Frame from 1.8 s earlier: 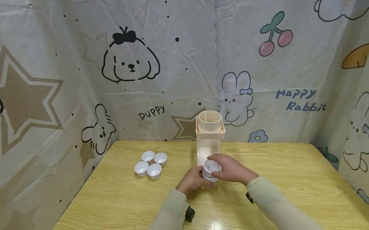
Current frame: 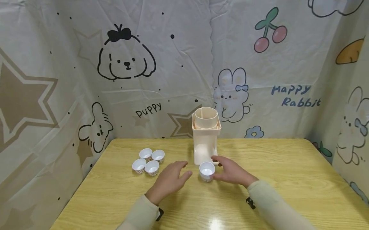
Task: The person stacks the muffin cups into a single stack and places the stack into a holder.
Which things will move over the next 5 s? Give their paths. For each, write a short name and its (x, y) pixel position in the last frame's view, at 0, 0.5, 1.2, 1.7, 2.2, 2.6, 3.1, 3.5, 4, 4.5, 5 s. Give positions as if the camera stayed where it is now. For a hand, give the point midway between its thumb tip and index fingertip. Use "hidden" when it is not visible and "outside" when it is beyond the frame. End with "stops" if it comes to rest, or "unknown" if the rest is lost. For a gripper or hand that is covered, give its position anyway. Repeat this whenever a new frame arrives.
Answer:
white muffin cup: (139, 166) (139, 166) (139, 166) (139, 166) (139, 165) (139, 166) (139, 166) (137, 165) (146, 152) (176, 151) (203, 162)
left hand: (190, 166) (178, 169) (165, 165) (138, 158) (142, 164) (141, 164) (141, 164) (139, 163) (148, 151) (178, 151) (203, 161)

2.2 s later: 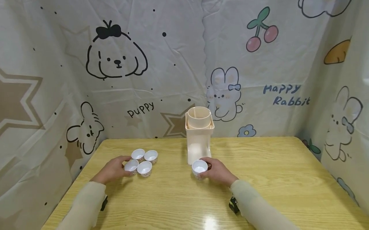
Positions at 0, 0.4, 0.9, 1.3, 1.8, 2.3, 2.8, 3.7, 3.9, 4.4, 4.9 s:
white muffin cup: (131, 167) (131, 167) (131, 167) (129, 166) (138, 153) (169, 152) (196, 162) (200, 165) stops
left hand: (134, 165) (134, 165) (133, 165) (132, 164) (140, 151) (171, 151) (197, 161) (199, 163) (196, 161) (169, 158) (143, 163)

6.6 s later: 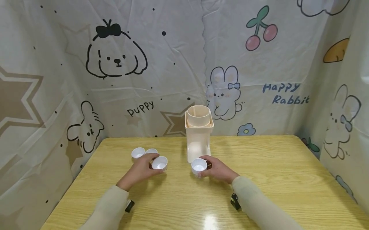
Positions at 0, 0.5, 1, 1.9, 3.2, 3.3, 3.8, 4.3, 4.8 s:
white muffin cup: (160, 164) (182, 161) (190, 162) (197, 162) (199, 165) stops
left hand: (162, 162) (183, 159) (190, 159) (198, 160) (168, 152) (163, 151) (149, 148) (138, 151) (141, 150)

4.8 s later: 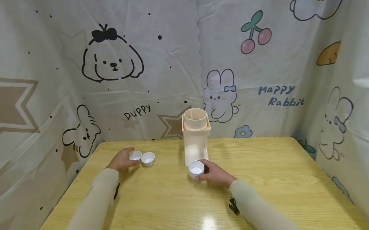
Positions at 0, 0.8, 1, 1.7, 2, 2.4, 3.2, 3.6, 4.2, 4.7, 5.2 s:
white muffin cup: (135, 157) (134, 156) (132, 155) (139, 150) (148, 151) (169, 157) (195, 163) (195, 164) (196, 168) stops
left hand: (139, 154) (137, 154) (135, 153) (142, 147) (152, 148) (172, 156) (197, 162) (197, 162) (185, 159) (158, 154) (150, 154)

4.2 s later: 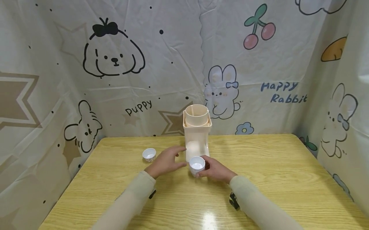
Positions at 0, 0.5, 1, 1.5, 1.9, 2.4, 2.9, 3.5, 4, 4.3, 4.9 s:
white muffin cup: (149, 155) (149, 155) (149, 155) (148, 155) (149, 155) (149, 154) (151, 154) (151, 153) (154, 152) (159, 151) (181, 156)
left hand: (186, 155) (159, 150) (152, 151) (152, 152) (153, 153) (153, 152) (153, 151) (154, 150) (157, 149) (162, 148) (185, 153)

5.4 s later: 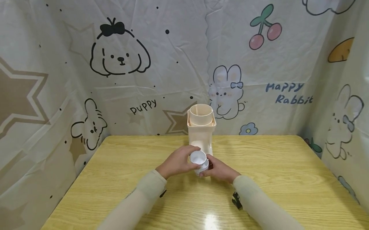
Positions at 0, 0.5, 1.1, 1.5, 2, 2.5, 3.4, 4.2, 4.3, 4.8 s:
white muffin cup: (201, 172) (201, 173) (201, 172) (201, 173) (207, 172) (208, 171) (227, 153) (215, 102) (209, 103) (198, 108)
white muffin cup: (198, 159) (201, 162) (201, 164) (201, 164) (207, 164) (208, 163) (228, 145) (215, 93) (210, 93) (197, 99)
left hand: (199, 157) (200, 156) (185, 153) (187, 154) (195, 156) (197, 159) stops
right hand: (198, 165) (199, 166) (198, 161) (198, 163) (203, 164) (204, 162) (223, 145) (210, 95) (206, 95) (196, 100)

